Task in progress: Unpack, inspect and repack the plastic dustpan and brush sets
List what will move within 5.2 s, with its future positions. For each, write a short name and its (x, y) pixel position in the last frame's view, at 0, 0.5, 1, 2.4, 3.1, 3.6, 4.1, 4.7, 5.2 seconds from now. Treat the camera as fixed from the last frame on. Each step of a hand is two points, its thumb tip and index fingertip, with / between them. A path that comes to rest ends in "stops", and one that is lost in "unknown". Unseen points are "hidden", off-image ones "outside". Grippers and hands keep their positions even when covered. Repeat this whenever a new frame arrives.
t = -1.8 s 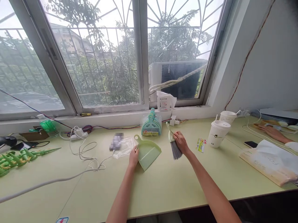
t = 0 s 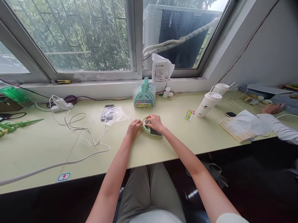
green dustpan: (151, 128) (149, 127) (144, 120) (139, 118) (139, 117) (142, 116) (145, 119) stops
green brush with grey bristles: (152, 128) (149, 126) (144, 120) (140, 118) (139, 116) (142, 115) (145, 118) stops
colourful label card: (189, 115) (189, 115) (189, 115) (159, 108) (143, 120) (145, 119) (148, 120) stops
clear plastic bag: (116, 115) (116, 115) (116, 115) (116, 115) (116, 115) (116, 115) (122, 116) (121, 114) (129, 111)
left hand: (139, 125)/(144, 125) (138, 121)/(138, 114) (141, 119)/(138, 116) (136, 119)/(134, 115) (138, 121)/(135, 115) (137, 117)/(137, 115) (129, 121)/(129, 121) (123, 119)/(125, 114) (136, 118)/(134, 110)
right hand: (145, 124)/(146, 124) (145, 121)/(146, 120) (179, 116)/(181, 113) (162, 111)/(162, 107) (142, 124)/(141, 119) (147, 119)/(147, 118) stops

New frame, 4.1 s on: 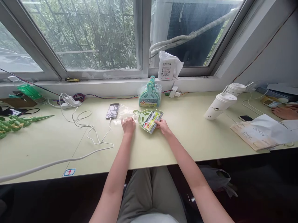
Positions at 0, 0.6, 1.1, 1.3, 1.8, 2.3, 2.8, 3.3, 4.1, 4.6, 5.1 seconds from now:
green dustpan: (149, 119) (149, 121) (149, 121) (148, 119) (152, 115) (151, 114) (154, 110) (151, 111) (148, 115) (149, 117) (154, 111)
green brush with grey bristles: (149, 118) (148, 121) (148, 120) (147, 118) (151, 115) (151, 113) (153, 109) (151, 110) (148, 114) (149, 116) (154, 111)
colourful label card: (153, 121) (154, 123) (152, 123) (152, 122) (155, 118) (154, 117) (156, 115) (154, 115) (149, 120) (150, 121) (154, 116)
clear plastic bag: (126, 116) (125, 113) (133, 111) (130, 108) (134, 109) (145, 108) (150, 108) (150, 111) (148, 117) (149, 118) (154, 112)
left hand: (133, 120)/(133, 120) (128, 118)/(129, 113) (140, 118)/(139, 110) (129, 114)/(114, 114) (135, 117)/(130, 109) (144, 119)/(146, 115) (149, 118)/(152, 116) (149, 118)/(149, 115) (143, 122)/(145, 120) (145, 121)/(142, 114) (147, 120)/(148, 119)
right hand: (154, 120)/(154, 119) (155, 122)/(154, 120) (153, 121)/(153, 120) (153, 120)/(153, 119) (157, 118)/(157, 117) (155, 118)/(157, 115) (157, 116)/(159, 115) (156, 116)/(158, 114) (157, 119)/(157, 118) (159, 119)/(161, 113) (163, 118)/(167, 114)

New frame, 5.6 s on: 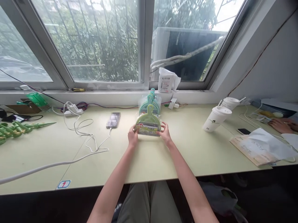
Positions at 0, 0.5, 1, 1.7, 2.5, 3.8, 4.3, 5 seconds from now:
green dustpan: (149, 123) (131, 115) (120, 104) (119, 102) stops
green brush with grey bristles: (149, 122) (130, 114) (120, 103) (118, 101) stops
colourful label card: (148, 129) (130, 120) (120, 107) (119, 105) stops
clear plastic bag: (149, 124) (131, 116) (120, 104) (119, 102) stops
blue dustpan: (149, 104) (149, 104) (149, 104) (149, 104) (149, 104) (149, 108) (146, 130) (148, 123)
blue brush: (149, 103) (149, 103) (149, 103) (149, 103) (149, 103) (149, 107) (145, 129) (148, 122)
colourful label card: hidden (149, 115) (149, 115) (149, 115) (149, 115) (148, 114) (148, 135) (150, 128)
clear plastic bag: (149, 104) (149, 104) (149, 104) (149, 104) (149, 104) (149, 108) (148, 133) (149, 126)
left hand: (140, 130)/(136, 124) (121, 122)/(117, 118) (118, 123)/(119, 119) (120, 126)/(124, 123) (121, 124)/(124, 122) (123, 126)/(126, 126) (133, 124)/(140, 126) (143, 127)/(142, 121)
right hand: (157, 131)/(162, 123) (139, 123)/(139, 123) (126, 109)/(126, 107) (126, 106)/(126, 104) (137, 114)/(135, 112) (157, 114)/(158, 113) (155, 126)/(157, 126) (156, 126)/(156, 127)

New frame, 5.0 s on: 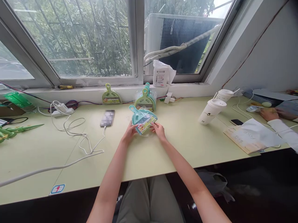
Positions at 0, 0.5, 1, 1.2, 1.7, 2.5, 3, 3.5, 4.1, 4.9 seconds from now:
blue dustpan: (143, 120) (145, 124) (145, 134) (148, 132) (153, 120) (151, 136) (152, 135) (141, 128) (143, 130) (144, 130)
blue brush: (143, 120) (145, 124) (145, 133) (147, 131) (152, 120) (149, 134) (151, 133) (159, 131) (167, 129) (167, 130)
colourful label card: (146, 125) (150, 127) (151, 135) (154, 132) (157, 124) (183, 119) stops
clear plastic bag: (144, 123) (144, 120) (139, 127) (134, 122) (112, 124) stops
left hand: (138, 125)/(137, 119) (132, 121)/(134, 120) (135, 124)/(134, 122) (130, 123)/(130, 123) (140, 122)/(140, 118) (143, 126)/(145, 126) (146, 127)/(149, 125) (132, 124)/(134, 121) (131, 123)/(132, 125) (134, 125)/(134, 127)
right hand: (152, 123)/(151, 124) (152, 126)/(153, 122) (153, 130)/(151, 126) (156, 129)/(154, 125) (159, 124)/(160, 121) (152, 126)/(151, 127) (151, 126)/(153, 127) unknown

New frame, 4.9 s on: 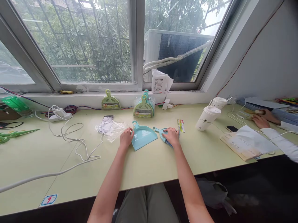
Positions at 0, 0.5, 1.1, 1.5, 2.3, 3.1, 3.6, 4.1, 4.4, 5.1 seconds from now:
blue dustpan: (143, 136) (157, 141) (156, 138) (151, 131) (146, 130) (140, 125) (139, 125) (141, 127) (143, 127) (145, 125)
blue brush: (166, 136) (155, 138) (156, 137) (152, 130) (145, 129) (140, 125) (140, 125) (141, 127) (143, 126) (144, 124)
colourful label card: (181, 125) (181, 125) (181, 125) (181, 125) (181, 125) (169, 123) (172, 128) (152, 123) (146, 127) (147, 128)
left hand: (133, 131)/(133, 132) (147, 138)/(146, 142) (141, 134)/(147, 132) (139, 130)/(144, 127) (139, 128)/(139, 126) (135, 124)/(135, 122) (135, 125)/(134, 123) (138, 127)/(138, 124) (140, 127)/(140, 124) (142, 128)/(141, 125)
right hand: (164, 133)/(164, 132) (153, 134)/(153, 132) (150, 135)/(151, 134) (145, 130)/(146, 129) (141, 125)/(143, 124) (172, 126)/(172, 122) (164, 128)/(165, 125) (152, 124)/(152, 120) (138, 134)/(139, 125) (141, 131)/(145, 124)

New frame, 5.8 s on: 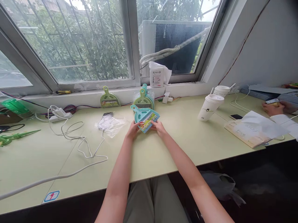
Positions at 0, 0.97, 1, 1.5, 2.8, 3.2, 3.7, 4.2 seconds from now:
blue dustpan: (145, 118) (146, 118) (146, 118) (147, 123) (145, 116) (146, 115) (148, 113) (149, 112)
blue brush: (145, 116) (145, 118) (145, 118) (147, 122) (144, 115) (146, 113) (147, 112) (148, 111)
clear plastic bag: (111, 125) (111, 125) (110, 125) (123, 123) (138, 109) (141, 106) (143, 106) (146, 108)
left hand: (142, 123)/(140, 119) (128, 121)/(128, 119) (129, 121)/(129, 121) (129, 125)/(131, 124) (137, 118)/(139, 117) (138, 118)/(142, 117) (143, 119)/(147, 118) (147, 121)/(139, 117)

